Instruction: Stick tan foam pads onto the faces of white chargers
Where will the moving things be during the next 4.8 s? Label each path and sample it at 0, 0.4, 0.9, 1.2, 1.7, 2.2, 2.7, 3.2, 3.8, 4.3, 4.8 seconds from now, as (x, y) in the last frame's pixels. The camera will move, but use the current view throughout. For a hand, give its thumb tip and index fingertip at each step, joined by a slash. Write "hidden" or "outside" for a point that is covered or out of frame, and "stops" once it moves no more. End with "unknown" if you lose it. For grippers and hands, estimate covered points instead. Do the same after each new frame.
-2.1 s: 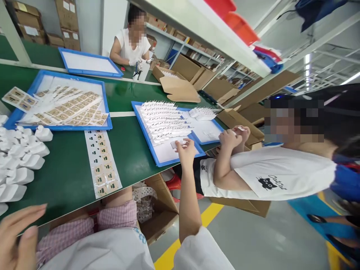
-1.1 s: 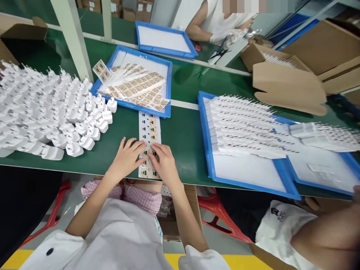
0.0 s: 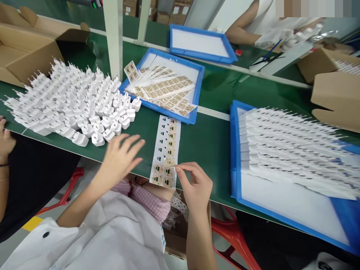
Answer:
white charger: (98, 139) (92, 144) (103, 151) (104, 151) (148, 183) (168, 178) (163, 182) (163, 183) (164, 185) (164, 184) (164, 180)
tan foam pad: (170, 166) (162, 162) (166, 163) (174, 160) (168, 186) (189, 192) (170, 184) (169, 188) (168, 189) (167, 187) (165, 181)
left hand: (139, 157)/(143, 141) (97, 151)/(93, 136) (95, 153)/(91, 154) (106, 157)/(103, 144) (143, 197)/(148, 173) (170, 194)/(171, 169) (168, 207)/(175, 174) (166, 204)/(175, 176) (166, 207)/(177, 179) (166, 201)/(176, 178) (167, 191)/(174, 174)
right hand: (175, 166)/(174, 169) (167, 165)/(166, 169) (170, 164)/(170, 167) (176, 163)/(176, 167) (173, 185)/(171, 196) (194, 189)/(189, 202) (178, 187)/(177, 202) (176, 188)/(176, 206) (174, 191)/(174, 207) (173, 188)/(173, 204) (172, 182)/(172, 197)

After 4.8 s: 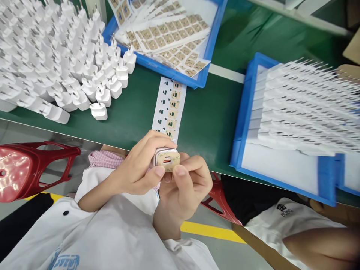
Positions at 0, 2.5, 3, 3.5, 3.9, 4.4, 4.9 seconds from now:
white backing sheet of foam pads: (169, 113) (169, 113) (170, 121) (170, 119) (168, 115) (169, 118) (172, 116)
white charger: (165, 158) (199, 161) (317, 149) hidden hidden hidden hidden
left hand: (170, 173)/(180, 150) (171, 155)/(184, 147) (152, 130)/(156, 130) (155, 140)/(162, 127) (154, 145)/(160, 131) (153, 145)/(156, 134) (153, 146)/(160, 132)
right hand: (177, 161)/(175, 177) (202, 166)/(187, 150) (342, 136)/(332, 136) (343, 147)/(313, 143) (160, 140)/(156, 131) (160, 140)/(158, 138) (167, 146)/(162, 151)

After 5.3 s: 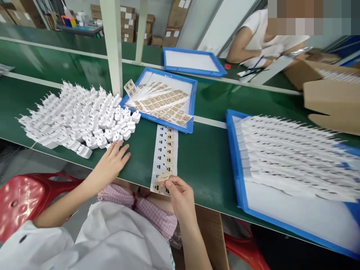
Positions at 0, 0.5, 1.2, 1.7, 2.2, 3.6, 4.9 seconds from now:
white charger: hidden hidden (149, 191) (162, 193) (162, 200) (162, 198) (161, 191)
tan foam pad: (164, 178) (166, 176) (175, 200) (190, 199) (199, 205) (164, 201) (161, 191)
left hand: (121, 160)/(131, 154) (103, 156)/(113, 150) (146, 223)/(151, 179) (155, 204)/(165, 183) (168, 221)/(169, 194) (167, 214)/(171, 191) (156, 198)/(168, 188)
right hand: (167, 179)/(167, 184) (169, 178)/(169, 183) (181, 202)/(180, 214) (190, 205)/(184, 221) (200, 206)/(197, 224) (170, 205)/(171, 217) (156, 194)/(172, 206)

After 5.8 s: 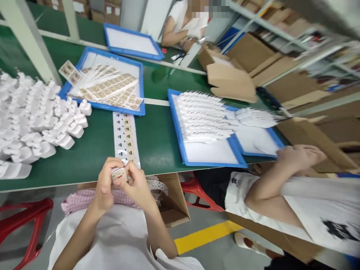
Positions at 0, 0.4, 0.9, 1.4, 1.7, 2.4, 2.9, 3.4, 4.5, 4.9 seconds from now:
white backing sheet of foam pads: (126, 140) (126, 140) (126, 140) (126, 140) (125, 145) (122, 146) (114, 150) stops
white charger: (118, 175) (130, 174) (229, 143) hidden hidden hidden hidden hidden hidden hidden
white charger: (16, 171) (16, 171) (16, 171) (16, 171) (16, 171) (16, 171) (16, 171) (12, 176) (98, 184) (117, 188)
tan foam pad: (118, 176) (132, 181) hidden hidden hidden hidden hidden hidden hidden hidden
tan foam pad: hidden hidden hidden hidden hidden (128, 176) (145, 171) (122, 171) (130, 174) (130, 175)
left hand: (103, 187)/(122, 169) (134, 176)/(141, 168) (97, 163)/(101, 157) (73, 174)/(77, 166) (126, 175)/(129, 160) (126, 178)/(128, 163) (65, 173)/(65, 158) (15, 186)/(27, 167) (110, 191)/(99, 175) (133, 201)/(121, 178)
right hand: (116, 176)/(128, 178) (139, 171)/(128, 173) (232, 134)/(235, 138) unknown

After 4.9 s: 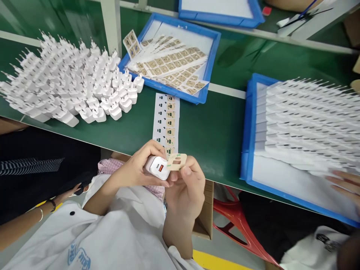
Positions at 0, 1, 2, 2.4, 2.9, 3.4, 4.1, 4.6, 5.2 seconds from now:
white charger: (158, 167) (154, 165) (153, 163) (154, 162) (154, 160) (154, 162) (153, 158) (157, 162) outside
tan foam pad: (177, 161) (158, 168) (156, 165) (156, 164) (156, 161) (155, 163) (153, 158) (155, 164) hidden
left hand: (170, 187)/(162, 160) (161, 184)/(166, 161) (160, 183)/(165, 161) (155, 175)/(165, 160) (157, 164)/(163, 159) (137, 158)/(161, 159) (133, 158)/(157, 155) (149, 162)/(163, 157) (148, 138)/(152, 136)
right hand: (183, 163)/(182, 178) (165, 170)/(165, 184) (163, 167)/(164, 182) (163, 166)/(165, 180) (161, 165)/(162, 176) (153, 164)/(158, 171) (152, 155)/(163, 167) (167, 159)/(157, 155) outside

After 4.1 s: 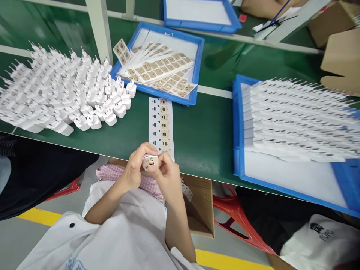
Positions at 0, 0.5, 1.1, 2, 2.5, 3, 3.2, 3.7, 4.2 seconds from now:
white backing sheet of foam pads: (161, 128) (161, 128) (161, 128) (159, 134) (159, 136) (158, 131) stops
white charger: (150, 163) (152, 166) (351, 166) hidden hidden hidden hidden hidden hidden
white charger: (110, 119) (110, 119) (110, 119) (110, 119) (110, 119) (110, 119) (113, 121) (119, 129) (157, 165)
tan foam pad: hidden hidden hidden hidden (164, 169) (174, 169) (167, 160) (164, 159) (182, 162)
left hand: (130, 165)/(154, 159) (146, 167)/(159, 161) (144, 142)/(148, 140) (155, 167)/(163, 152) (155, 167)/(163, 156) (144, 151)/(155, 142) (111, 133)/(125, 126) (118, 132)/(121, 126) (167, 181)/(161, 154)
right hand: (149, 159)/(160, 171) (164, 162)/(154, 159) (356, 162)/outside (165, 163)/(162, 154) (170, 167)/(166, 168) (179, 168)/(179, 173) (173, 159)/(173, 166) (170, 156)/(170, 165) (189, 159)/(180, 174)

